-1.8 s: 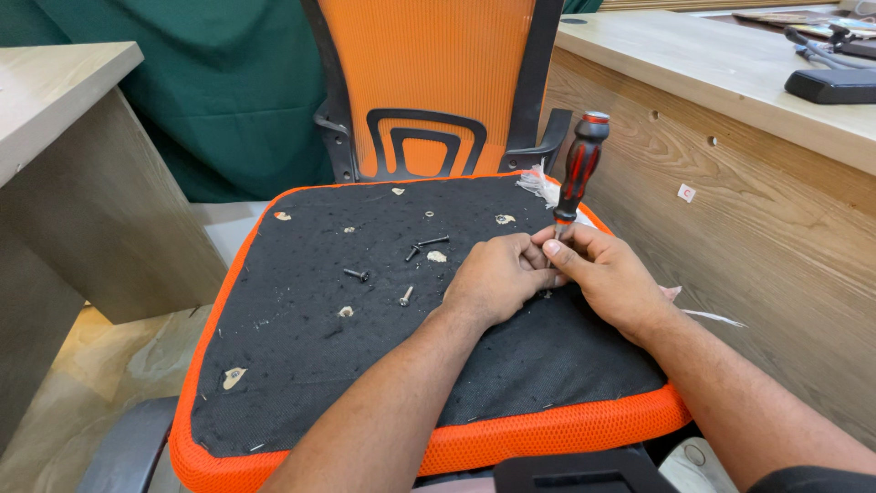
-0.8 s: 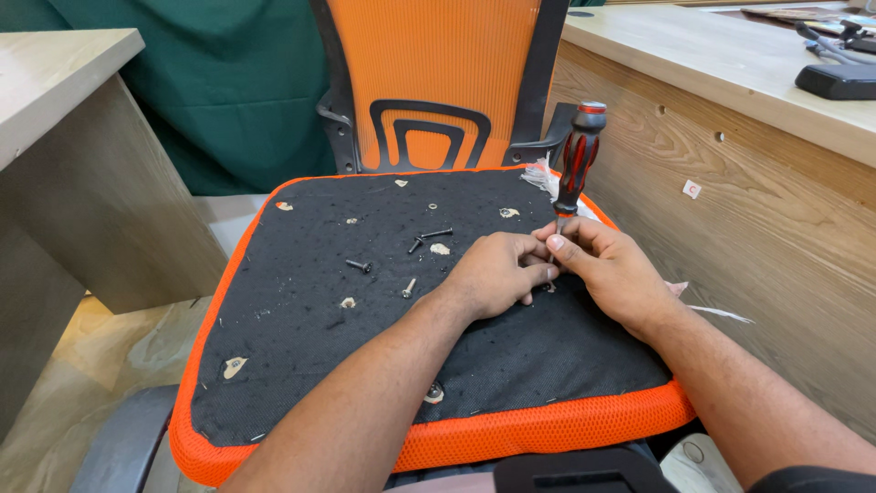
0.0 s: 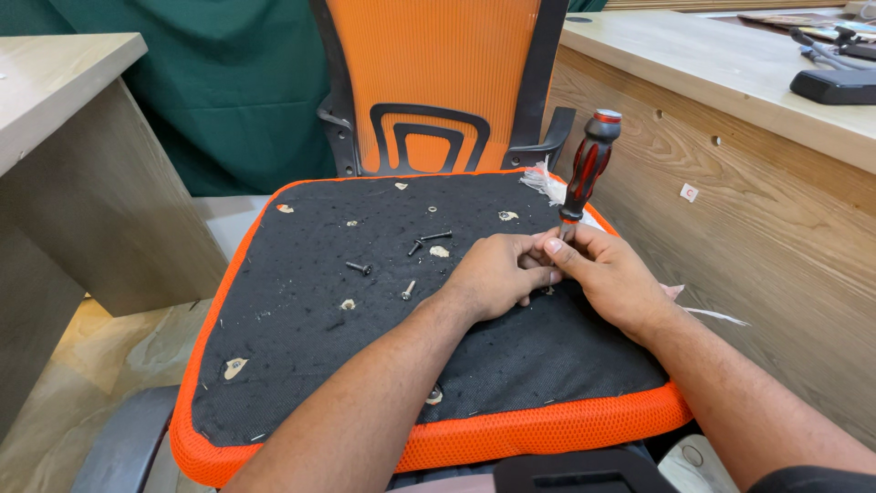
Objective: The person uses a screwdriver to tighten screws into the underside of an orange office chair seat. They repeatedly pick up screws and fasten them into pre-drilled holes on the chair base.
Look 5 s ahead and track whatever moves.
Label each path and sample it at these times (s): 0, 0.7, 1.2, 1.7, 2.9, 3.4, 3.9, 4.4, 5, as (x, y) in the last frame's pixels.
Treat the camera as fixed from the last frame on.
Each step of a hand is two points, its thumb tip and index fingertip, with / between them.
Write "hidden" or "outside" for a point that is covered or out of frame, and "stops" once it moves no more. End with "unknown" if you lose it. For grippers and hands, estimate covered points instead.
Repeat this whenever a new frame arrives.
left hand: (560, 276)/(558, 258) (559, 276)/(550, 263) (559, 278)/(544, 265) (553, 276)/(541, 262) (553, 273)/(543, 268) (559, 277)/(549, 265) (556, 273)/(549, 262) (557, 273)/(547, 277) (550, 275)/(540, 262)

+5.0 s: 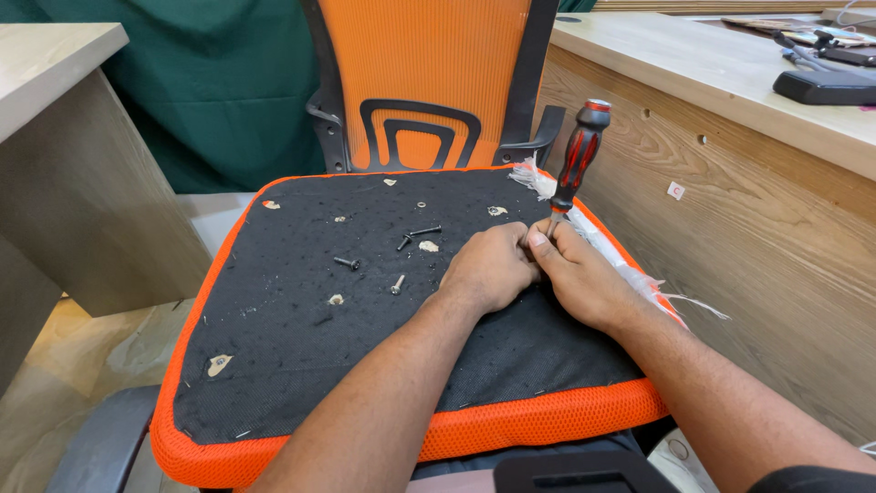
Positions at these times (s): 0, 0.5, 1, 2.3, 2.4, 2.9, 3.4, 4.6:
left hand: (535, 271)/(525, 258) (541, 266)/(532, 260) (541, 269)/(534, 262) (545, 291)/(531, 277) (540, 287)/(530, 278) (542, 282)/(521, 281) (541, 280)/(526, 278) (549, 269)/(532, 266)
right hand: (535, 235)/(527, 248) (535, 238)/(525, 249) (536, 235)/(527, 251) (548, 229)/(535, 237) (552, 226)/(541, 237) (542, 236)/(540, 240) (538, 239)/(538, 242) (545, 242)/(533, 239)

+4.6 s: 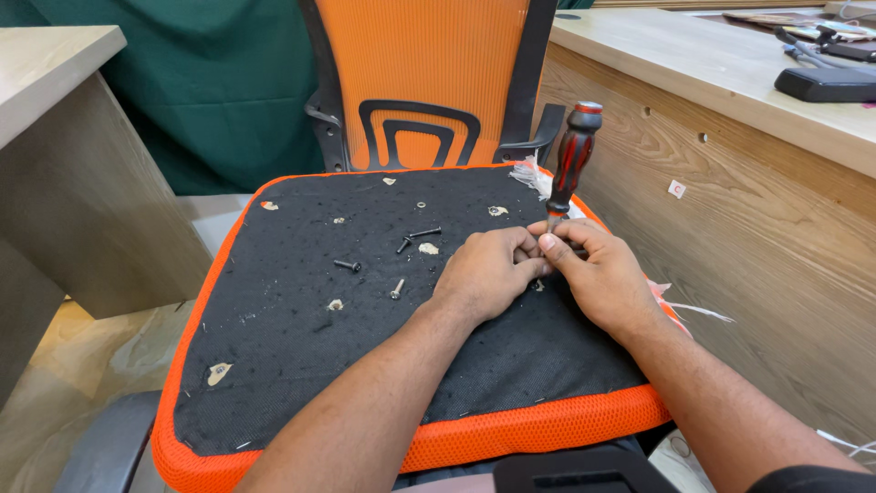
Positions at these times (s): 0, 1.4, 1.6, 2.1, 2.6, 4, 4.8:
red and black screwdriver: (563, 186) (568, 190) (576, 193) (544, 185) (556, 184) (562, 184) (554, 181)

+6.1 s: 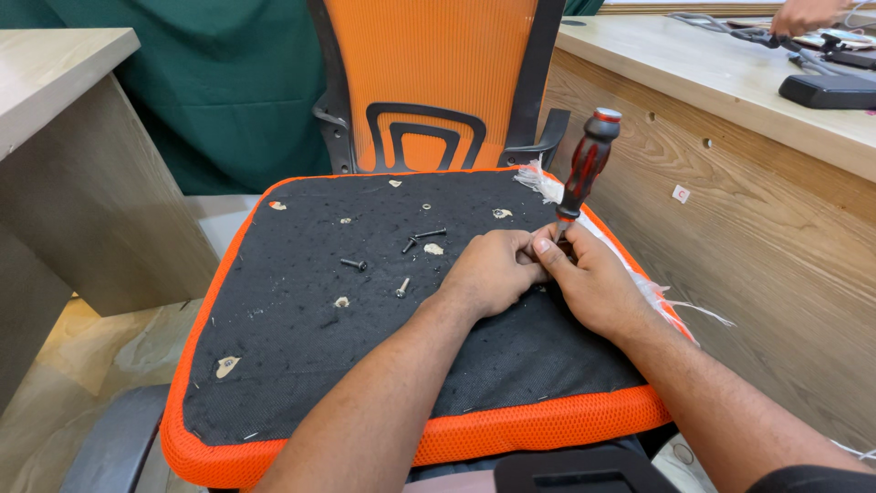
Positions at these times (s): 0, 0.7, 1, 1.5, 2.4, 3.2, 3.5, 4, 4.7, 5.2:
right hand: (538, 241)/(532, 249) (539, 243)/(528, 253) (542, 241)/(534, 247) (547, 237)/(540, 233) (545, 236)/(535, 238) (543, 236)/(533, 242) (544, 237)/(533, 244) (543, 237)/(533, 246) (545, 239)/(531, 249) (544, 239)/(529, 255)

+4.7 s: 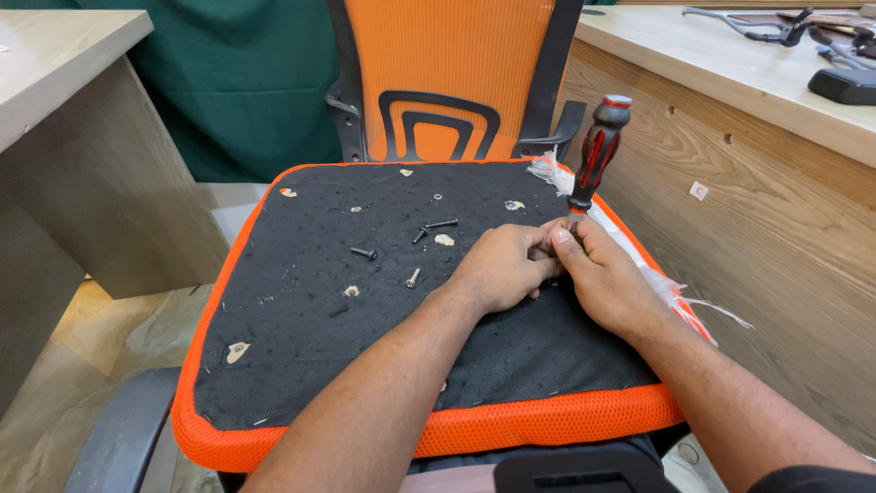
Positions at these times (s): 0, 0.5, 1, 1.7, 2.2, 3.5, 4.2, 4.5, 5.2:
red and black screwdriver: (586, 179) (601, 185) (604, 187) (605, 185) (606, 188) (576, 196) (530, 240) stops
left hand: (567, 266)/(563, 263) (559, 271)/(557, 257) (557, 274)/(552, 260) (559, 272)/(554, 259) (565, 273)/(555, 260) (522, 261)/(502, 248) (492, 253)/(478, 265) stops
right hand: (559, 232)/(544, 243) (558, 232)/(542, 248) (561, 234)/(544, 248) (560, 233)/(546, 248) (556, 235)/(542, 249) (520, 231)/(506, 236) (545, 279)/(562, 276) (548, 265)/(557, 270) (547, 261)/(554, 267)

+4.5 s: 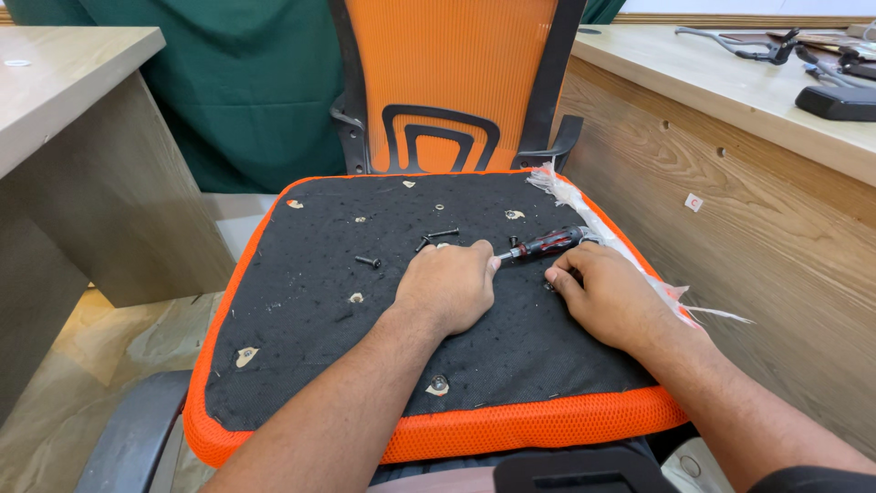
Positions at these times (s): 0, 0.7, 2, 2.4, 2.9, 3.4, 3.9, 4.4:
right hand: (548, 275)/(557, 279) (547, 271)/(555, 276) (536, 277)/(545, 277) (531, 283)/(539, 282) (537, 280)/(548, 278) (530, 285)/(541, 285) (539, 277)/(546, 277) (538, 273)/(550, 276)

